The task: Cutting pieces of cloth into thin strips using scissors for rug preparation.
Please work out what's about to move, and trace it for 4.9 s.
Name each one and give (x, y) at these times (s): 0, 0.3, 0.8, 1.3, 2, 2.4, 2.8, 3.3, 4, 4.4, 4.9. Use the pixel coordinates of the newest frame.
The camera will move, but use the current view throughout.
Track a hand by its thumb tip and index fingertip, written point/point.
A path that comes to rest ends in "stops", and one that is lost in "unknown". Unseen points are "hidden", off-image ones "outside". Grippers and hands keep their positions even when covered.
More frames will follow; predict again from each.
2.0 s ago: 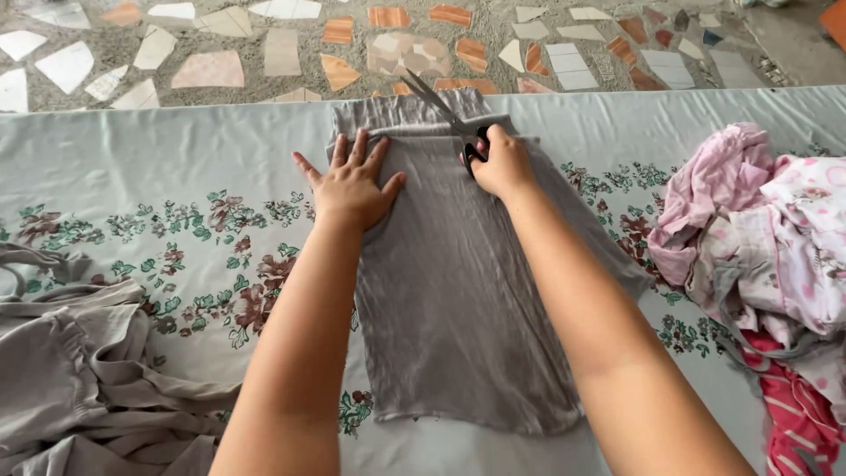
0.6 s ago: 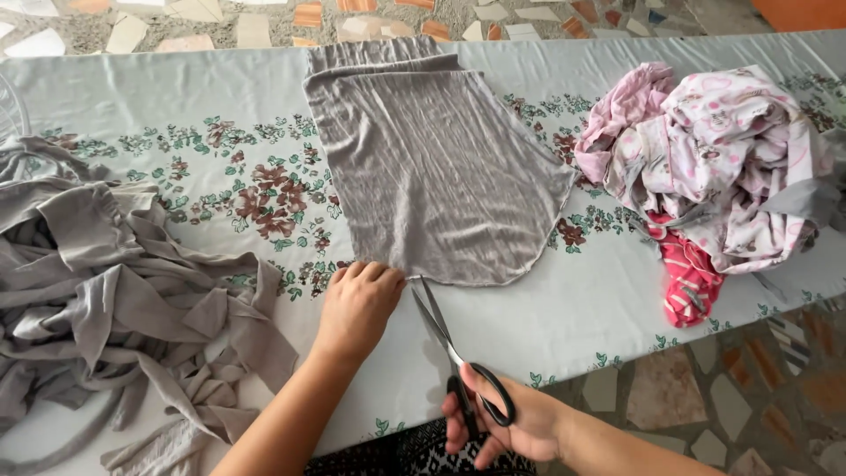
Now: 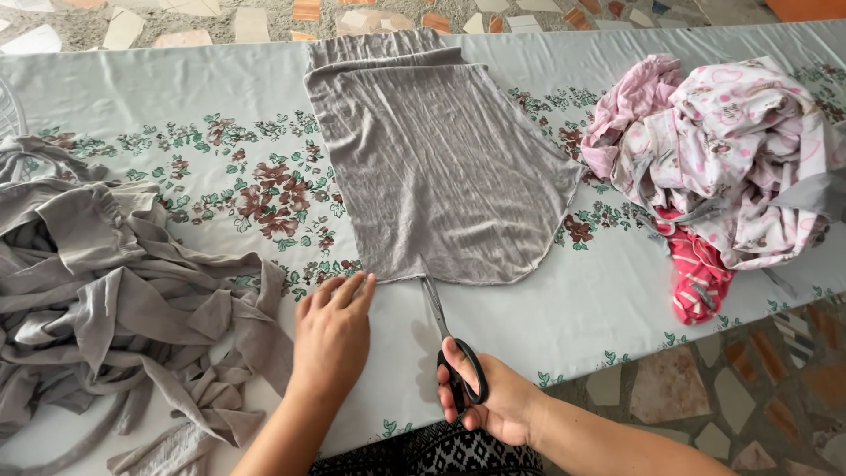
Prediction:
black-handled scissors: (449, 350) (448, 343) (441, 331) (442, 337) (441, 310) (435, 289) (439, 278) (443, 317) (436, 294) (433, 272) (439, 285)
left hand: (362, 314)/(368, 277) (406, 317)/(414, 274) (401, 316)/(410, 273) (399, 316)/(409, 271) (398, 316)/(415, 271) (405, 312)/(416, 279) (434, 310)/(424, 271) (439, 349)/(429, 310) (437, 350)/(430, 339) (432, 345)/(429, 344) (405, 320)/(402, 292)
right hand: (448, 337)/(443, 380) (448, 335)/(443, 381) (443, 322)/(440, 369) (441, 332)/(442, 375) (442, 297)/(440, 342) (436, 280)/(436, 325) (446, 270)/(443, 324) (448, 313)/(448, 363) (440, 282)/(439, 334) (441, 260)/(432, 321) (451, 272)/(441, 332)

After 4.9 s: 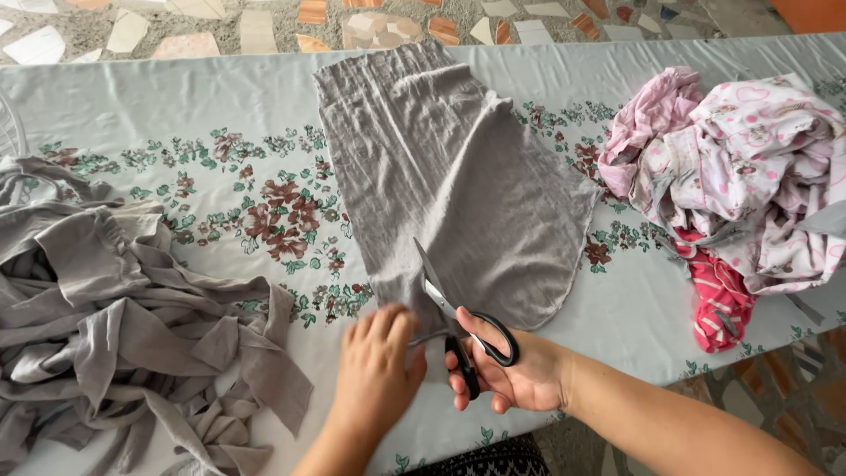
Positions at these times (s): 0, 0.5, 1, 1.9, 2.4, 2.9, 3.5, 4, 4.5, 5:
black-handled scissors: (452, 317) (572, 277) (566, 295) (490, 334) (488, 290) (389, 339) (560, 359) (528, 392) (478, 387) (457, 366)
gray cloth panel: (455, 196) (448, 207) (455, 213) (460, 197) (459, 200) (464, 204) (466, 212) stops
left hand: (415, 351)/(413, 323) (408, 351)/(400, 310) (428, 348)/(418, 323) (406, 261)/(404, 250) (429, 264)/(422, 239) (391, 246)/(394, 227) (411, 355)/(416, 349) (417, 364)/(425, 358) (421, 368)/(426, 362) (434, 380)/(441, 346)
right hand: (466, 305)/(455, 367) (554, 284)/(571, 259) (560, 322)/(584, 302) (469, 364)/(472, 343) (445, 314)/(469, 302) (426, 330)/(421, 318) (542, 368)/(536, 354) (518, 390)/(510, 412) (496, 381)/(476, 437) (466, 355)/(456, 400)

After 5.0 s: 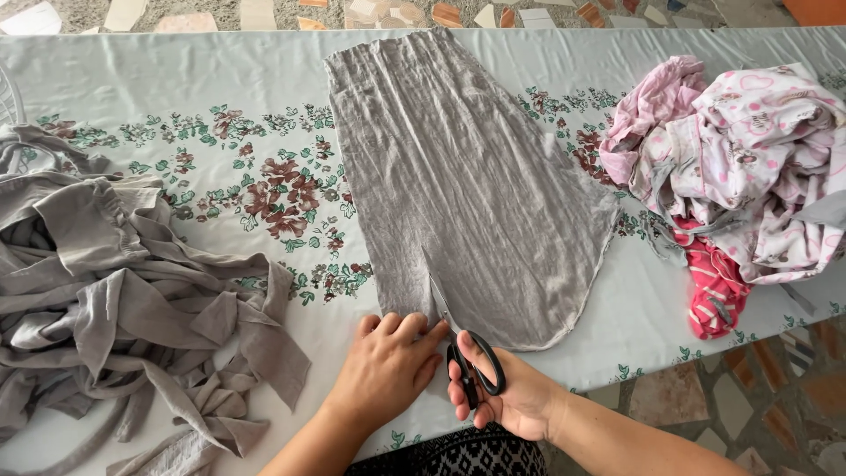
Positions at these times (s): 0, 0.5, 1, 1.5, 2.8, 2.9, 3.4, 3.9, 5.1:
black-handled scissors: (457, 344) (451, 306) (440, 260) (429, 236) (406, 179) (402, 181) (395, 147) (391, 115) (384, 55)
gray cloth panel: (468, 196) (467, 191) (466, 189) (466, 183) (461, 175) (459, 176) (461, 176) (466, 175) (479, 183)
left hand: (435, 356)/(442, 324) (432, 364)/(436, 346) (439, 360)/(441, 343) (441, 358)/(453, 327) (458, 383)/(460, 307) (461, 386)/(463, 309) (458, 380)/(462, 308) (456, 381)/(463, 308) (444, 351)/(472, 318)
right hand: (467, 333)/(455, 377) (462, 293)/(452, 345) (451, 253)/(444, 301) (435, 225)/(428, 271) (408, 164)/(405, 207) (402, 172)/(405, 210) (396, 129)/(391, 176) (394, 98)/(385, 150) (385, 43)/(389, 84)

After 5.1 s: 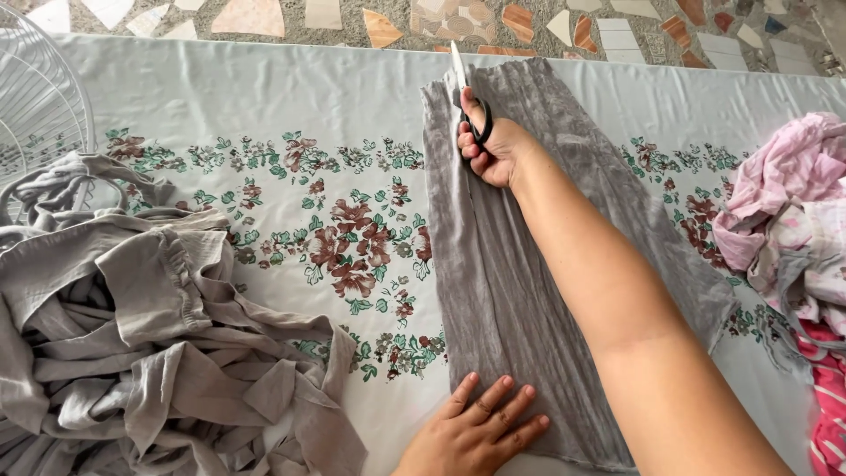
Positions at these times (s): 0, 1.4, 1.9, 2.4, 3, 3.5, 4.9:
black-handled scissors: (467, 98) (665, 404) (624, 243) (616, 155) (462, 126) (668, 260) outside
gray cloth panel: (562, 258) (592, 285) (583, 293) (566, 268) (555, 245) (576, 264) (586, 301)
gray cloth strip: (463, 251) (183, 273) stops
left hand: (507, 455)/(542, 420) (535, 363)/(529, 294) (542, 394)/(536, 319) (529, 374)/(524, 328) (520, 365)/(533, 320) (518, 363)/(515, 351) (489, 462)/(497, 442)
right hand: (471, 86)/(467, 128) (645, 437)/(655, 430) (631, 280)/(641, 283) (624, 182)/(646, 180) (478, 146)/(490, 146) (673, 293)/(695, 294) outside

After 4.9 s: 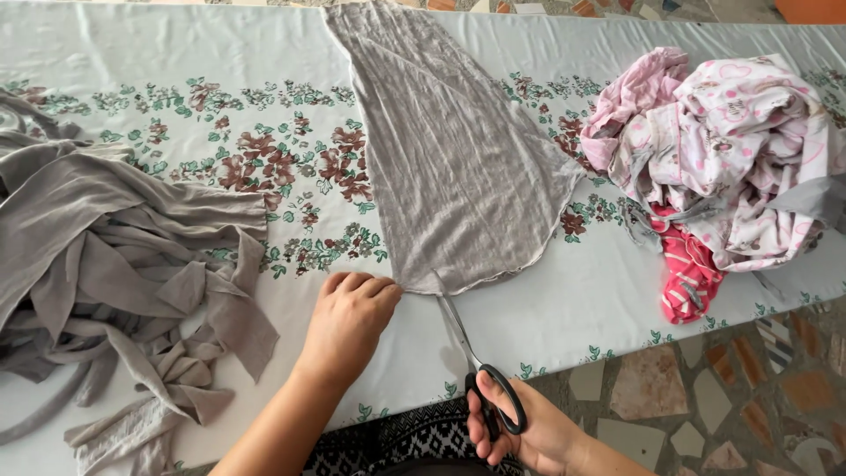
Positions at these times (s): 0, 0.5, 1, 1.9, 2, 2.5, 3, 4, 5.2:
black-handled scissors: (475, 365) (471, 367) (471, 364) (469, 332) (470, 327) (475, 310) (457, 305) (434, 242) (409, 184)
gray cloth panel: (456, 161) (450, 160) (452, 159) (451, 152) (450, 152) (451, 152) (453, 159) (443, 149) (457, 149)
left hand: (392, 306)/(397, 290) (406, 324)/(412, 289) (412, 324)/(412, 291) (423, 321)/(429, 281) (420, 324)/(431, 277) (431, 328)/(442, 275) (428, 348)/(440, 300) (426, 343)/(439, 305) (430, 342)/(448, 299)
right hand: (484, 370)/(475, 410) (478, 369)/(467, 412) (478, 363)/(472, 405) (476, 331)/(471, 372) (484, 324)/(472, 370) (487, 299)/(473, 352) (469, 296)/(457, 347) (446, 229)/(437, 277) (414, 177)/(412, 216)

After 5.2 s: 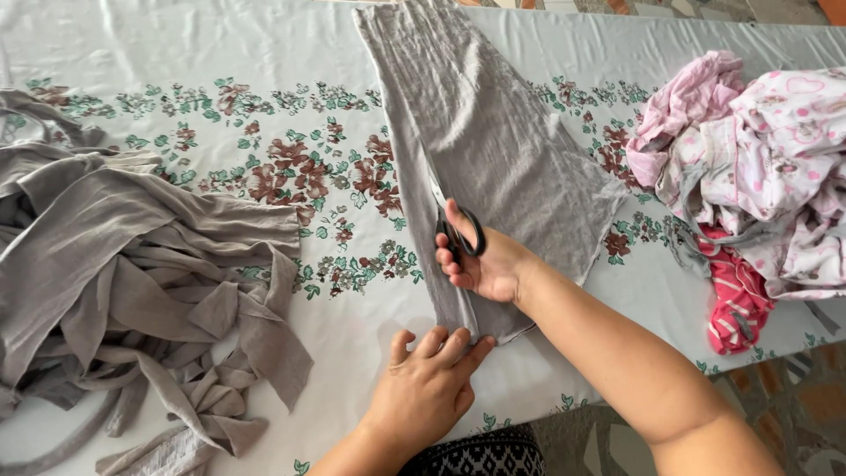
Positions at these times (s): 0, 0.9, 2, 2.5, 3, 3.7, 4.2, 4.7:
black-handled scissors: (446, 209) (430, 172) (414, 95) (409, 65) (392, 41) (394, 29) (393, 21) (574, 212)
gray cloth strip: hidden hidden hidden hidden hidden hidden (422, 181) (161, 159)
left hand: (463, 379)/(484, 335) (494, 402)/(491, 320) (491, 398)/(491, 321) (488, 386)/(494, 318) (471, 354)/(494, 320) (471, 354)/(495, 319) (474, 356)/(497, 327) (234, 260)/(223, 249)
right hand: (452, 202)/(446, 242) (436, 153)/(422, 198) (419, 77)/(411, 128) (412, 43)/(408, 97) (390, 16)/(391, 68) (392, 6)/(393, 62) (389, 7)/(394, 51) (549, 228)/(559, 230)

